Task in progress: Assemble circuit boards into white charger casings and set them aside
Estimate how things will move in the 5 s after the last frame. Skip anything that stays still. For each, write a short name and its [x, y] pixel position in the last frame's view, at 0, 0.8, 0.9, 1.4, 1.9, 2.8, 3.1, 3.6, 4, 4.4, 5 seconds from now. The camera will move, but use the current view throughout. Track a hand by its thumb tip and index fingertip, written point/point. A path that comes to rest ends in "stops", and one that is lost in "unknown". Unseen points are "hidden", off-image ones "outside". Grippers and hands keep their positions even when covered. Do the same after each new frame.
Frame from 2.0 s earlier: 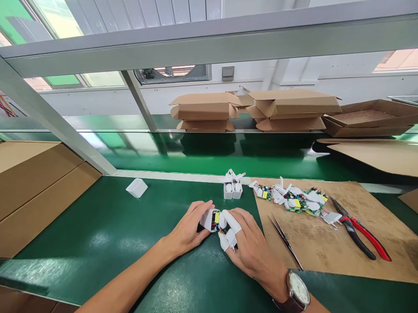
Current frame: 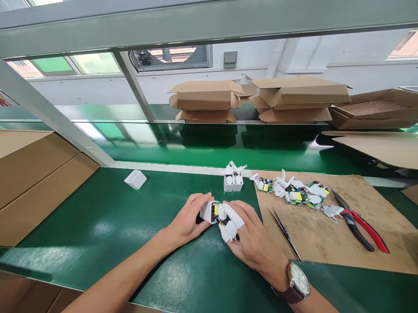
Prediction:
white charger casing: [208, 211] [208, 213] [208, 214] [204, 216] [206, 217] [208, 215] [210, 213] [214, 216] [215, 217] [212, 209] [220, 182]
left hand: [211, 217]/[211, 193] [212, 220]/[213, 195] [213, 221]/[213, 195] [213, 221]/[211, 189] [216, 230]/[202, 186] [207, 218]/[207, 206] [207, 216]/[207, 205] [217, 225]/[208, 197] [215, 225]/[212, 200] [210, 217]/[208, 192] [217, 186]/[211, 167]
right hand: [234, 226]/[222, 207] [230, 224]/[219, 205] [229, 224]/[219, 205] [224, 222]/[212, 212] [226, 223]/[212, 219] [223, 223]/[215, 217] [222, 224]/[216, 211] [223, 210]/[213, 207] [223, 212]/[213, 208] [220, 213]/[213, 202] [221, 221]/[212, 209]

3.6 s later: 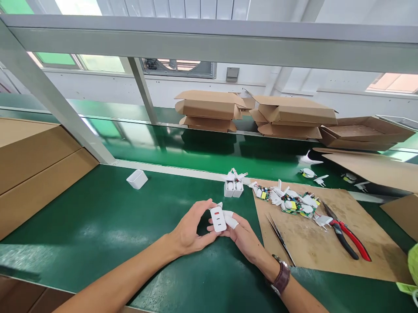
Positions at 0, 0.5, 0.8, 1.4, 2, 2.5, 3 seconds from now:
white charger casing: [218, 219] [218, 220] [215, 212] [221, 188] stops
empty white charger casing: [137, 179] [137, 179] [137, 179] [137, 179] [137, 175] [191, 203] [192, 205]
left hand: [216, 230]/[211, 200] [215, 229]/[214, 203] [210, 222]/[210, 196] [217, 192]/[211, 172] [147, 174]/[140, 164] [197, 203]/[197, 186] [199, 210]/[197, 186]
right hand: [224, 215]/[213, 212] [224, 217]/[213, 213] [220, 217]/[213, 207] [220, 226]/[212, 213] [215, 234]/[206, 222] [247, 201]/[240, 187] [263, 166]/[265, 160]

